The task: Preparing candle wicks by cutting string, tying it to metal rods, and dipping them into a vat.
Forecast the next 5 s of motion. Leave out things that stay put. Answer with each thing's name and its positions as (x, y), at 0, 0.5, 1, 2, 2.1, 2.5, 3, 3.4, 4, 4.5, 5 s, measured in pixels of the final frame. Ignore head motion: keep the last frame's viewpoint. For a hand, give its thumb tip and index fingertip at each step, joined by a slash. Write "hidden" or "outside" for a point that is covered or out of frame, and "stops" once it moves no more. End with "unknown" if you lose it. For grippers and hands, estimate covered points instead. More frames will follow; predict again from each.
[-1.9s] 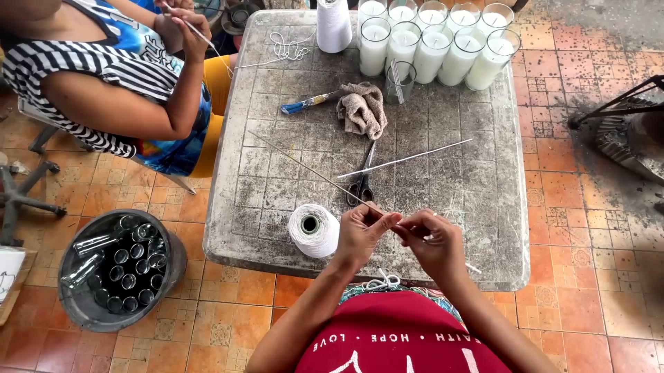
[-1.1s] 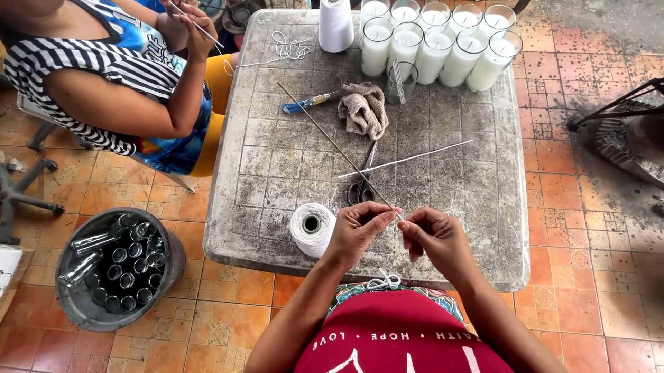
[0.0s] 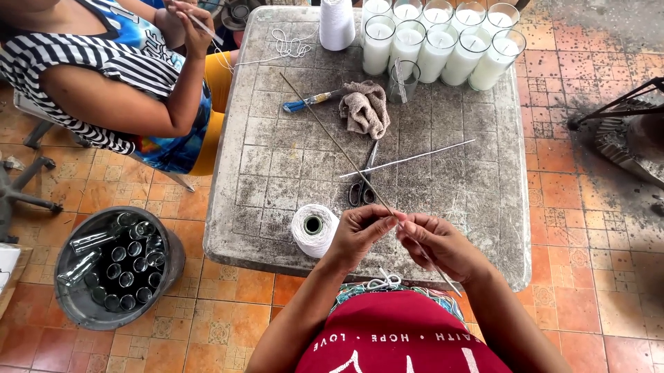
thin metal rod partly wrapped in white string: (371, 186) (376, 211) (375, 210) (396, 202) (397, 201) (392, 202) (389, 201) (381, 189) (374, 192) (361, 190) (382, 199)
white wick string: (399, 222) (395, 229) (395, 231) (408, 222) (409, 221) (414, 217) (403, 216) (405, 214) (397, 215) (393, 215) (398, 208)
left hand: (398, 216)/(403, 211) (393, 220)/(383, 225) (396, 220)/(386, 222) (388, 208)/(372, 195) (388, 205)/(383, 183) (406, 211)/(409, 206) (403, 209)/(396, 212) (400, 211)/(402, 208) (397, 204)/(389, 209) (386, 202)/(375, 207) (398, 208)/(392, 211)
right hand: (406, 223)/(402, 238) (403, 232)/(396, 248) (403, 235)/(398, 250) (424, 218)/(412, 206) (423, 218)/(411, 207) (417, 223)/(418, 222) (403, 224)/(405, 219) (415, 215)/(411, 231) (406, 221)/(398, 234) (454, 210)/(446, 217) (403, 216)/(403, 218)

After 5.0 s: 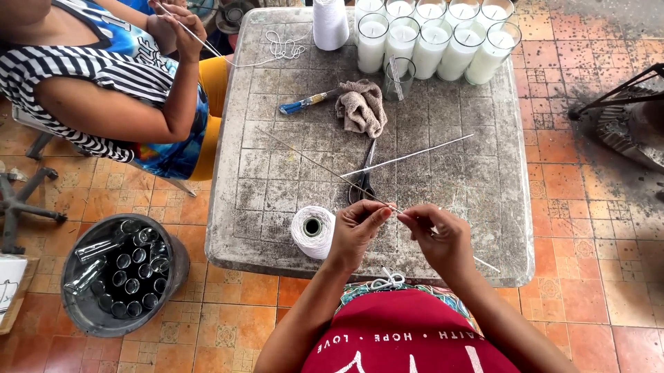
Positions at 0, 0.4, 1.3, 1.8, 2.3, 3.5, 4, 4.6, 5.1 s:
thin metal rod partly wrapped in white string: (379, 201) (383, 206) (371, 204) (374, 214) (369, 212) (440, 232) (498, 221) (572, 159) (611, 113)
white wick string: (395, 209) (396, 215) (394, 223) (394, 227) (390, 228) (406, 236) (402, 239) (429, 181) (421, 165)
left hand: (395, 210)/(390, 213) (392, 212)/(389, 215) (390, 217)/(386, 222) (397, 221)/(383, 229) (386, 218)/(384, 223) (396, 235)/(402, 242) (372, 230)/(369, 238) (320, 231)/(324, 237) (379, 217)/(385, 225)
right hand: (400, 217)/(400, 219) (395, 220)/(400, 218) (401, 223)/(394, 238) (400, 229)/(396, 247) (400, 232)/(396, 251) (417, 235)/(407, 234) (442, 243)/(433, 242) (583, 116)/(578, 113) (585, 105)/(580, 95)

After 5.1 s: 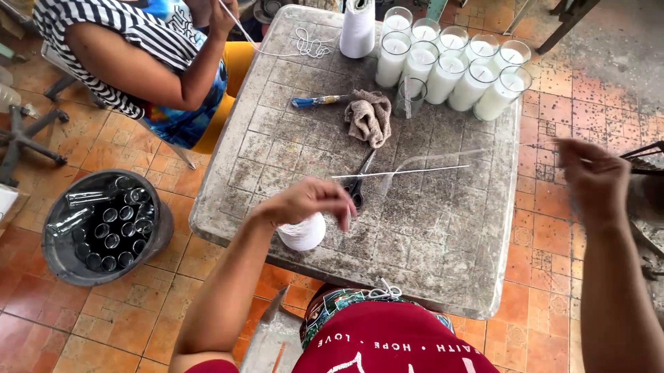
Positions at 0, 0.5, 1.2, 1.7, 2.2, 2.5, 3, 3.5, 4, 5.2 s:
thin metal rod partly wrapped in white string: (581, 161) (562, 185) (567, 187) (580, 188) (568, 210) (596, 188) (531, 192) (518, 209) (592, 177) (458, 187)
white wick string: (399, 171) (470, 230) (437, 273) (447, 213) (485, 189) (455, 252) (459, 182) (409, 221) (441, 215) (368, 246)
left hand: (347, 208)/(352, 217) (453, 243)/(453, 259) (469, 313)/(468, 328) (472, 220)/(463, 187) (487, 182)/(482, 198) (445, 279)/(440, 293) (489, 196)/(496, 189) (471, 189)/(474, 202) (397, 248)/(403, 254) (466, 195)/(461, 191)
right hand: (560, 149)/(557, 139) (526, 195)/(523, 187) (524, 181)/(511, 178) (536, 187)/(521, 175) (515, 225)/(510, 224) (538, 169)/(528, 164) (505, 193)/(495, 180) (492, 216)/(488, 216) (545, 152)/(535, 148) (474, 195)/(463, 210)

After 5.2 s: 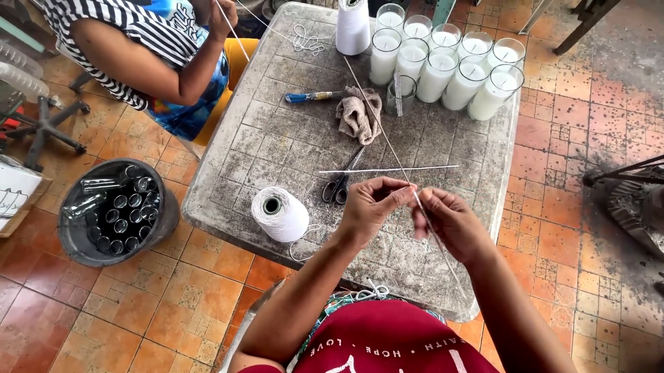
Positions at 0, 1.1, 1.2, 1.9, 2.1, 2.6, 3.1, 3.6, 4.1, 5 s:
thin metal rod partly wrapped in white string: (409, 182) (384, 186) (381, 187) (385, 195) (380, 196) (377, 195) (383, 202) (381, 201) (388, 204) (395, 214)
white wick string: (316, 236) (302, 248) (302, 248) (300, 248) (301, 247) stops
left hand: (413, 191)/(411, 187) (393, 196)/(392, 195) (392, 200)/(389, 199) (388, 199)/(385, 201) (395, 204)/(393, 203) (383, 197)/(380, 199) (385, 207)/(385, 204) (389, 208)/(389, 207) (395, 206)/(395, 206) (396, 216)/(392, 219)
right hand: (424, 191)/(414, 206) (404, 207)/(398, 212) (403, 206)/(399, 217) (391, 210)/(395, 206) (399, 208)/(398, 220) (386, 215)/(393, 197) (396, 211)/(388, 220) (394, 215)/(393, 222) (404, 218)/(404, 220) (406, 223)/(403, 227)

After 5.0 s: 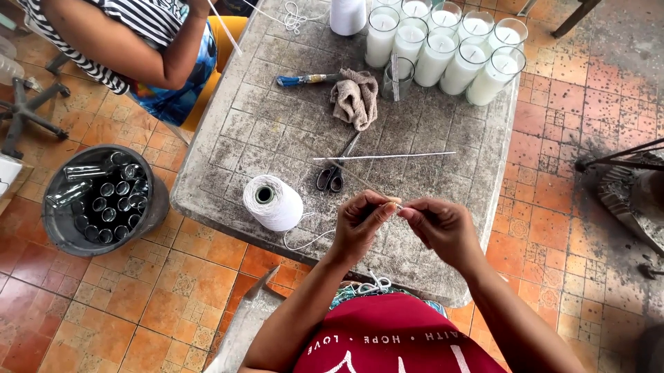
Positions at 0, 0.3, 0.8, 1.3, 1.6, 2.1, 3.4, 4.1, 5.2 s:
thin metal rod partly wrapped in white string: (394, 203) (394, 202) (407, 196) (395, 200) (418, 232) (524, 221) (537, 203) (462, 210) (462, 210)
white wick string: (301, 240) (301, 240) (296, 237) (291, 219) (367, 194) (359, 224) (367, 205) (391, 190) (391, 198)
left hand: (395, 205)/(391, 208) (394, 206)/(392, 208) (393, 207)/(392, 197) (383, 211)/(392, 214) (362, 175)/(359, 189) (324, 229)/(326, 246) (317, 225)/(306, 236) (379, 178)/(383, 190) (371, 192)/(375, 213)
right hand: (405, 212)/(402, 216) (401, 214)/(391, 213) (411, 196)/(406, 204) (391, 201)/(390, 202) (395, 233)/(384, 233) (476, 197)/(467, 186) (497, 182)/(493, 172) (413, 213)/(409, 205) (418, 211)/(411, 200)

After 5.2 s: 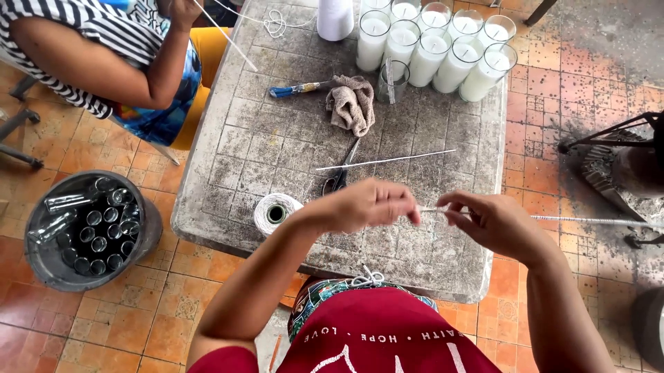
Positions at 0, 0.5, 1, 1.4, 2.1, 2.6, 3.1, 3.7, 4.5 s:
thin metal rod partly wrapped in white string: (493, 216) (544, 205) (496, 215) (545, 200) (473, 225) (535, 203) (515, 221) (510, 217) (451, 218)
white wick string: (423, 211) (399, 192) (426, 214) (365, 211) (417, 222) (377, 213) (429, 224) (421, 241) (329, 238)
left hand: (410, 210)/(413, 229) (369, 230)/(371, 197) (416, 218)/(422, 231) (354, 244)/(357, 255) (412, 204)/(410, 222) (369, 254)/(374, 267) (413, 234)/(433, 229) (410, 256)/(413, 269) (421, 207)/(427, 195)
right hand: (447, 220)/(439, 210) (489, 192)/(480, 177) (454, 218)/(444, 212) (497, 175)/(486, 168) (446, 238)/(428, 229) (487, 187)/(473, 174) (457, 219)/(442, 205) (457, 215)/(439, 203) (430, 214)/(417, 201)

